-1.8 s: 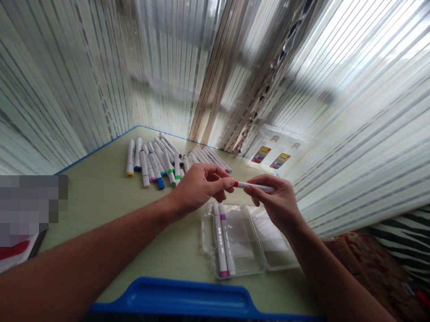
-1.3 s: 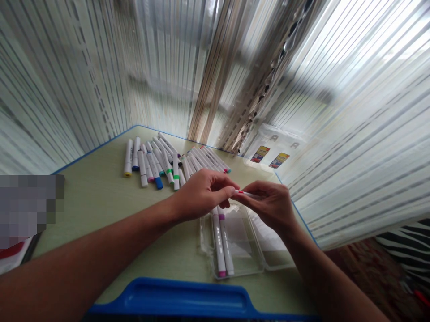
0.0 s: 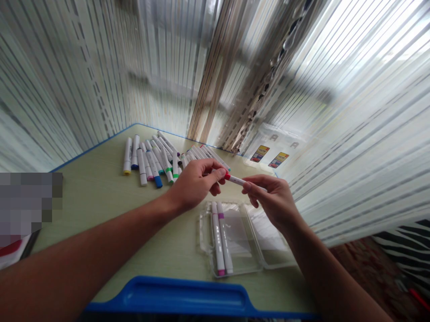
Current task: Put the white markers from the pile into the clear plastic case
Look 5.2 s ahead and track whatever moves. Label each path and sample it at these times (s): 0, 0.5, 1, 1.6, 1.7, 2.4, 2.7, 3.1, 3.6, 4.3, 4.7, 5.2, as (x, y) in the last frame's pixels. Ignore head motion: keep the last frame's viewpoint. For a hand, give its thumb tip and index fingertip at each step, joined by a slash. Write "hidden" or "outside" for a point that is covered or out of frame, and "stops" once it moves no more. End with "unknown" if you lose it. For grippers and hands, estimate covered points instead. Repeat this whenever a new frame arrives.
white marker with red band: (235, 180) (230, 174) (236, 173) (247, 168) (248, 168) (242, 184) (241, 188) (238, 176) (242, 170) (245, 176) (242, 183) (242, 193)
left hand: (228, 172)/(229, 177) (215, 163)/(218, 167) (222, 164)/(224, 170) (230, 166)/(233, 161) (229, 167)/(233, 163) (239, 188)/(237, 185) (240, 192)/(238, 189) (228, 169)/(232, 174) (222, 163)/(232, 165) (233, 176)/(237, 174) (235, 183)/(234, 183) (241, 191)/(241, 196)
right hand: (244, 185)/(242, 182) (253, 182)/(242, 175) (251, 184)/(248, 173) (268, 170)/(262, 168) (268, 170)/(262, 168) (242, 189)/(244, 185) (238, 195)/(243, 191) (254, 178)/(246, 176) (265, 171)/(254, 169) (264, 170)/(256, 172) (243, 188)/(244, 182) (233, 198)/(242, 197)

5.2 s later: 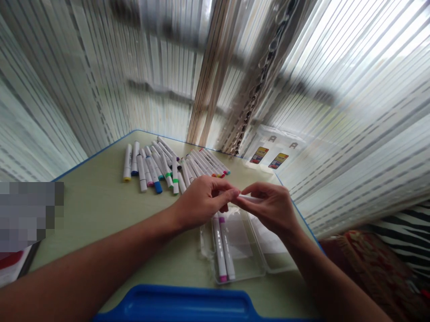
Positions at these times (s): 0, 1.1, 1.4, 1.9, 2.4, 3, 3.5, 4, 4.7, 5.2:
white marker with red band: (242, 196) (233, 176) (240, 174) (239, 178) (237, 188) (237, 185) (235, 174) (243, 171) (240, 177) (240, 194)
left hand: (241, 195)/(241, 199) (217, 163)/(222, 170) (227, 167)/(232, 170) (230, 176)/(234, 176) (237, 191)/(231, 190) (235, 186)/(234, 186) (222, 166)/(227, 172) (223, 169)/(232, 168) (230, 178)/(230, 176) (238, 197)/(237, 196)
right hand: (233, 201)/(242, 200) (258, 180)/(246, 174) (263, 172)/(253, 171) (259, 173)/(255, 176) (239, 193)/(247, 192) (247, 186)/(244, 185) (263, 175)/(252, 172) (268, 171)/(259, 169) (259, 177)/(256, 176) (236, 199)/(244, 197)

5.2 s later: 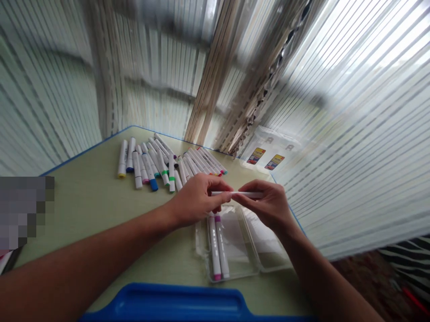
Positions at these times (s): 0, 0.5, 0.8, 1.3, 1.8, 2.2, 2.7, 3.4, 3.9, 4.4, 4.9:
white marker with red band: (237, 194) (233, 182) (229, 177) (234, 173) (237, 176) (236, 186) (234, 196) (232, 175) (238, 173) (238, 178) (234, 191)
left hand: (235, 197)/(234, 196) (229, 178)/(228, 183) (226, 171)/(225, 177) (224, 164)/(226, 171) (223, 169)/(228, 171) (234, 187)/(229, 188) (237, 198)/(234, 197) (226, 171)/(224, 174) (221, 168)/(228, 167) (226, 177)/(228, 175) (237, 193)/(234, 194)
right hand: (233, 199)/(240, 197) (244, 187)/(241, 184) (255, 180)/(244, 177) (260, 175)/(248, 174) (261, 173)/(253, 175) (245, 185)/(247, 187) (233, 199)/(236, 198) (259, 174)/(251, 174) (261, 172)/(255, 172) (252, 179)/(251, 182) (239, 193)/(240, 192)

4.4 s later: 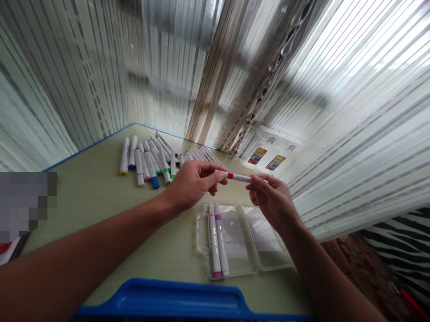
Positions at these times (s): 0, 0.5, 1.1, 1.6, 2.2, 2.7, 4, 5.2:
white marker with red band: (239, 177) (234, 190) (229, 183) (229, 173) (230, 171) (233, 182) (245, 204) (239, 192)
left hand: (227, 175)/(229, 174) (237, 191)/(235, 193) (236, 184)/(231, 188) (230, 170)/(226, 172) (225, 157)/(226, 163) (242, 183)/(244, 177) (248, 212)/(255, 201) (241, 191)/(249, 195)
right hand: (252, 178)/(251, 181) (240, 191)/(241, 191) (247, 184)/(243, 182) (252, 178)/(244, 178) (242, 186)/(238, 185) (229, 200)/(230, 198) (233, 198)/(230, 196) (230, 198)/(232, 200)

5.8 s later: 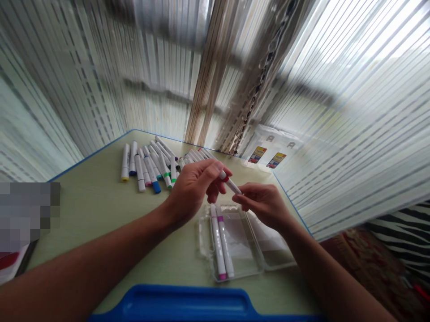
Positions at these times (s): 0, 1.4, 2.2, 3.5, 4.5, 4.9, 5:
white marker with red band: (232, 185) (233, 185) (237, 199) (240, 205) (239, 187) (236, 179) (236, 180)
left hand: (224, 164)/(231, 177) (232, 188)/(231, 185) (232, 198)/(240, 195) (240, 207)/(248, 209) (236, 191)/(236, 190) (225, 172)/(227, 174) (226, 173)/(228, 173)
right hand: (233, 199)/(232, 198) (245, 186)/(241, 183) (245, 217)/(237, 195) (248, 222)/(239, 202) (244, 188)/(242, 186) (249, 180)/(243, 182) (246, 183)/(240, 183)

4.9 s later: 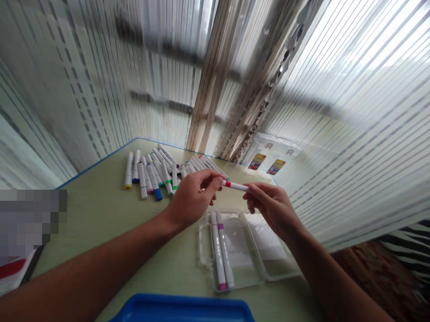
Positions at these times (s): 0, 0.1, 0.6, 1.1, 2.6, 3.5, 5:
white marker with red band: (236, 186) (236, 188) (238, 205) (238, 225) (232, 249) stops
left hand: (225, 179)/(227, 181) (226, 181)/(228, 181) (233, 190)/(232, 177) (231, 194)/(231, 179) (226, 207)/(229, 206) (228, 211)/(230, 206) (213, 203)/(211, 200)
right hand: (249, 187)/(243, 189) (246, 190)/(240, 190) (236, 211)/(232, 204) (234, 216)/(230, 188) (227, 234)/(222, 216) (230, 248)/(226, 220) (234, 206)/(233, 214)

